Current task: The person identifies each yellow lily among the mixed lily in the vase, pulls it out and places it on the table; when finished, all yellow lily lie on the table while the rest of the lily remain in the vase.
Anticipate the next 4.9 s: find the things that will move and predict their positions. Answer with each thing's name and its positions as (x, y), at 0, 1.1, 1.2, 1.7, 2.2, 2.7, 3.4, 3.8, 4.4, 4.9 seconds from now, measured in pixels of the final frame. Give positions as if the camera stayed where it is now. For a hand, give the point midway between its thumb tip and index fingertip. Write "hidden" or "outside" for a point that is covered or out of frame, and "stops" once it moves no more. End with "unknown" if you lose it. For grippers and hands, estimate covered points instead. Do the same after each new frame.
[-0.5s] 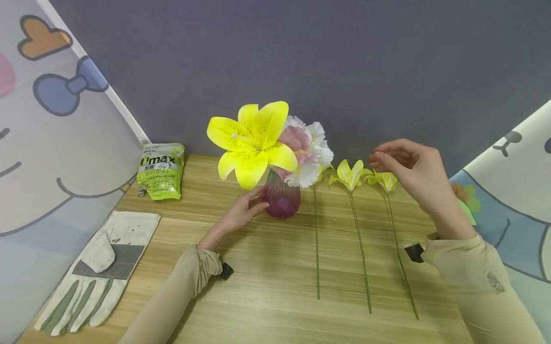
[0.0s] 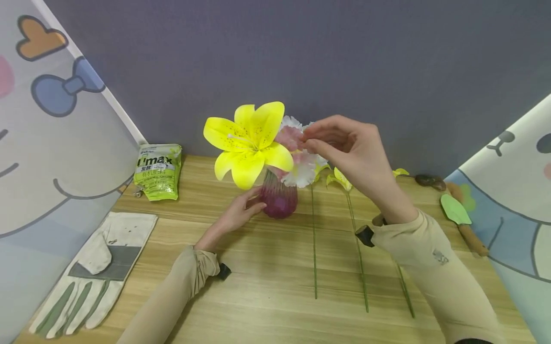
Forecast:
yellow lily with green stem: (248, 146) (240, 149) (243, 149) (254, 148) (297, 129) (331, 123) (345, 110) (361, 107) (406, 92) (445, 87)
right hand: (307, 140) (255, 150) (256, 149) (272, 155) (298, 146) (319, 137) (327, 130) (342, 122) (377, 108) (411, 98)

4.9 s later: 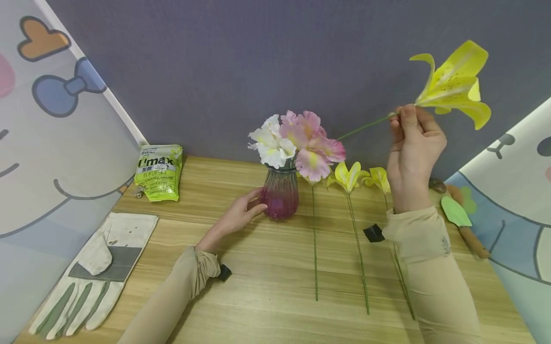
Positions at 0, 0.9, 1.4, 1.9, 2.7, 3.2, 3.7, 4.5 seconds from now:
yellow lily with green stem: (446, 90) (467, 85) (464, 74) (469, 83) (496, 95) (504, 95) (511, 95) hidden
right hand: (413, 101) (430, 93) (426, 85) (432, 90) (462, 104) unknown

